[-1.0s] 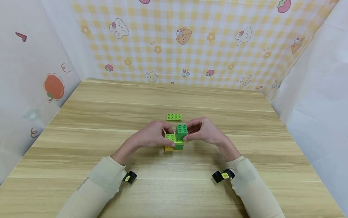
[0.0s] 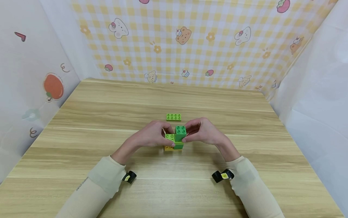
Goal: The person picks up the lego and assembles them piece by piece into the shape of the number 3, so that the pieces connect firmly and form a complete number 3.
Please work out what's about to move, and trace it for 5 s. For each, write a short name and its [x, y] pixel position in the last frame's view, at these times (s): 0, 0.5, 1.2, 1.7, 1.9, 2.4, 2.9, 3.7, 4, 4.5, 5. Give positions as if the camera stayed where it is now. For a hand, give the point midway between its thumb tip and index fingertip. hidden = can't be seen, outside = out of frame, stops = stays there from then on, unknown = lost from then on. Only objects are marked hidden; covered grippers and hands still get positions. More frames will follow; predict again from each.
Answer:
right hand: [180, 137] [180, 138] [180, 139] [180, 140] [180, 140] [180, 142] [180, 142] [180, 143] [180, 143] [179, 143] [185, 122]

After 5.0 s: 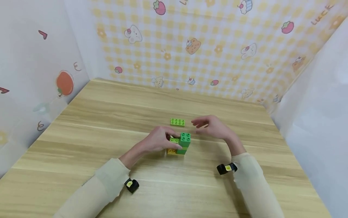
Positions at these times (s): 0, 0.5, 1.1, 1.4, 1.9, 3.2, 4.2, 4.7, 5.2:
right hand: [191, 128] [183, 121] [180, 121] [178, 123] [178, 123] [182, 121] [183, 120] [183, 122] [183, 123]

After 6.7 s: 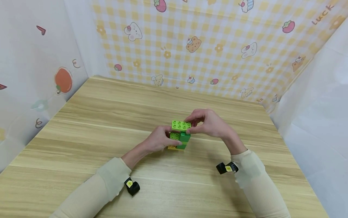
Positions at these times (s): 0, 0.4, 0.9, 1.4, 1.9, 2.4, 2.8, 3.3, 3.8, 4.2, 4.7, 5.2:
green square lego brick: [185, 137] [185, 137] [185, 137] [185, 137] [185, 137] [185, 137] [185, 137] [185, 137] [185, 137] [186, 138] [186, 138] [187, 130]
left hand: [179, 140] [179, 140] [178, 140] [179, 140] [179, 140] [178, 140] [179, 140] [179, 141] [179, 140] [180, 140] [180, 140] [179, 133]
right hand: [183, 128] [183, 130] [184, 131] [184, 131] [184, 132] [184, 132] [184, 132] [185, 133] [185, 134] [184, 138] [184, 140] [185, 136]

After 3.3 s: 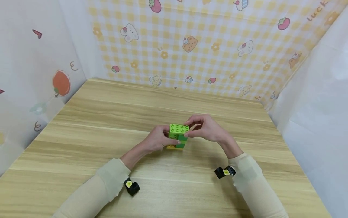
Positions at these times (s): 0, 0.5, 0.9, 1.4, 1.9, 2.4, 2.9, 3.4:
green square lego brick: [182, 138] [182, 138] [183, 137] [183, 137] [184, 129] [183, 119] [181, 113] hidden
lime green flat lego plate: [179, 129] [179, 129] [179, 129] [180, 129] [181, 121] [180, 111] [177, 107] hidden
yellow, green and lime lego stack: [176, 144] [176, 144] [176, 143] [176, 144] [179, 139] [178, 133] [177, 127] hidden
left hand: [177, 140] [177, 140] [178, 140] [178, 139] [176, 132] [172, 124] [169, 119] unknown
right hand: [183, 132] [182, 133] [181, 137] [182, 140] [183, 135] [182, 125] [180, 119] unknown

